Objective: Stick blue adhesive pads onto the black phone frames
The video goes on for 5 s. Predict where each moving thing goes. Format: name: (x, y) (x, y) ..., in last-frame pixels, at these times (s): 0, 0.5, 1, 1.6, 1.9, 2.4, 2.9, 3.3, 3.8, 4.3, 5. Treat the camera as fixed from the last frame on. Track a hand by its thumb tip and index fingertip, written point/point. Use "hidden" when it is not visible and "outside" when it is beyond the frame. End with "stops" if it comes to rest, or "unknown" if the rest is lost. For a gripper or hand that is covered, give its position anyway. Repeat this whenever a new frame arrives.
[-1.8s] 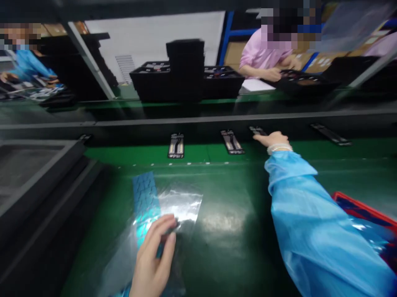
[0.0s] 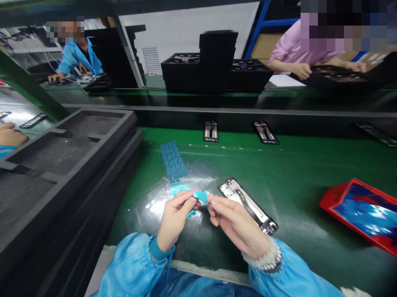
black phone frame: (248, 205) (248, 205) (232, 214) (233, 228) (233, 229) (233, 230) (232, 232) (232, 233) (232, 232) (227, 233) (223, 235)
small blue adhesive pad: (201, 197) (223, 210) (252, 202) (227, 204) (226, 205) (226, 206) (226, 208) (225, 209) (226, 210) stops
left hand: (195, 198)/(201, 196) (213, 205)/(217, 197) (224, 201)/(224, 188) (225, 208)/(224, 189) (226, 209)/(226, 190) (226, 206)/(229, 198) (224, 206)/(226, 207) (225, 209)/(226, 207) (226, 209)/(229, 204) (226, 214)/(224, 190) (228, 215)/(223, 192)
right hand: (212, 201)/(205, 205) (234, 220)/(224, 220) (239, 230)/(247, 206) (234, 204)/(231, 211) (233, 205)/(230, 211) (232, 206)/(229, 211) (235, 209)/(231, 210) (235, 211)/(234, 212) (233, 206)/(238, 198) (230, 207)/(242, 199) (235, 211)/(228, 208)

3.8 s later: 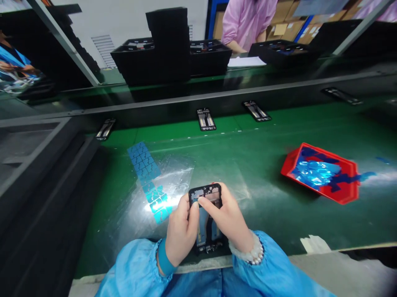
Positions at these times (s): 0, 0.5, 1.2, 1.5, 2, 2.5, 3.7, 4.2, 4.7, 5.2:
black phone frame: (207, 221) (204, 223) (202, 225) (202, 224) (202, 216) (204, 215) (208, 115) stops
black phone frame: (206, 119) (206, 119) (206, 119) (206, 119) (206, 119) (206, 119) (229, 113) (224, 164) (209, 195) (207, 181)
small blue adhesive pad: (196, 203) (201, 199) (197, 202) (210, 199) (233, 193) hidden hidden hidden hidden hidden
left hand: (195, 203)/(199, 196) (197, 207)/(193, 182) (199, 207)/(194, 184) (197, 209)/(192, 184) (195, 201)/(189, 182) (195, 201)/(194, 183) (179, 193)/(181, 181) (147, 190)/(147, 179) (167, 201)/(157, 184) (163, 207)/(157, 189)
right hand: (202, 198)/(207, 188) (199, 199)/(211, 187) (203, 203)/(197, 201) (199, 202)/(196, 203) (249, 189)/(243, 189) (280, 179)/(265, 167) (217, 114)/(225, 109) (216, 163)/(227, 143) (190, 198)/(188, 186) (162, 195)/(158, 190)

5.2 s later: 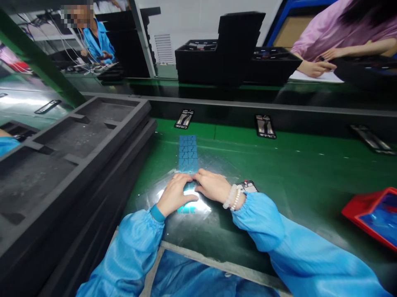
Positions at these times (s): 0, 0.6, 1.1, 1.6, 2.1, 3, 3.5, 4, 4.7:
black phone frame: (251, 189) (251, 189) (251, 189) (251, 189) (254, 217) (244, 226) stops
small blue adhesive pad: hidden hidden (216, 198) (238, 220) (281, 207) (242, 204) stops
left hand: (196, 198)/(193, 180) (191, 189)/(192, 182) (213, 197)/(218, 197) (233, 214)/(235, 215) (240, 204)/(225, 181) (239, 210)/(233, 186) (240, 211)/(236, 186) stops
right hand: (197, 186)/(193, 181) (192, 182)/(190, 184) (225, 198)/(220, 204) (251, 222)/(245, 232) (253, 232)/(280, 207) (249, 203)/(248, 210) stops

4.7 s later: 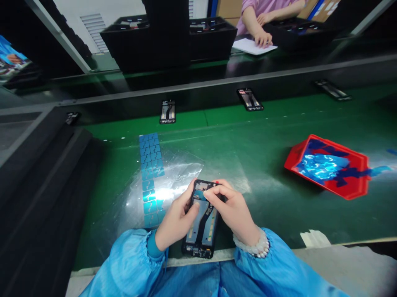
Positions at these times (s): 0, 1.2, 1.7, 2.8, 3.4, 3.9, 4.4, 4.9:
left hand: (198, 202)/(195, 178) (195, 195)/(196, 187) (195, 200)/(193, 187) (196, 204)/(193, 179) (198, 205)/(191, 177) (197, 201)/(187, 176) (193, 197)/(191, 175) (194, 202)/(194, 180)
right hand: (206, 192)/(207, 200) (205, 198)/(203, 198) (206, 197)/(206, 199) (206, 196)/(204, 185) (200, 199)/(194, 197) (219, 190)/(215, 192) (337, 165)/(318, 149) (206, 197)/(197, 192)

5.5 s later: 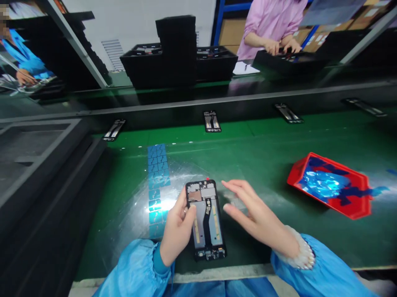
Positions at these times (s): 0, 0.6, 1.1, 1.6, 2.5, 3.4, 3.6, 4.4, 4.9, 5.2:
black phone frame: (205, 219) (194, 124) (208, 121) stops
black phone frame: (212, 121) (212, 121) (221, 118) (216, 199) (226, 196) (226, 196) (226, 196) (213, 217) (211, 224) (210, 224)
small blue adhesive pad: hidden hidden hidden hidden hidden (199, 221) (214, 214) (214, 199) (207, 201) (206, 201)
left hand: (196, 204)/(190, 183) (184, 200)/(185, 187) (144, 185)/(147, 179) (163, 222)/(157, 189) (162, 211)/(163, 215) (196, 212)/(197, 222) (200, 212)/(199, 194) (206, 205)/(203, 185) stops
right hand: (225, 212)/(215, 195) (199, 121)/(202, 119) (219, 124)/(229, 125) (214, 210)/(218, 186) (158, 213)/(158, 215) (211, 229)/(203, 228) (225, 222)/(216, 221) (220, 198)/(217, 203) (213, 199)/(212, 206) (212, 200)/(212, 206)

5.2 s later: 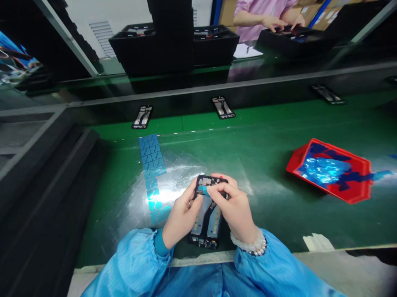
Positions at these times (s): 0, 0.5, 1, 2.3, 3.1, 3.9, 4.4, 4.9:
left hand: (202, 196)/(199, 176) (202, 195)/(204, 184) (199, 193)/(201, 189) (194, 192)/(198, 187) (194, 196)/(198, 183) (202, 204)/(198, 177) (202, 204)/(195, 176) (201, 206)/(194, 177)
right hand: (209, 188)/(208, 194) (208, 189)/(208, 196) (208, 191)/(208, 195) (212, 192)/(215, 171) (205, 193)/(210, 183) (210, 190)/(211, 175) (202, 198)/(197, 197) (201, 196)/(200, 200)

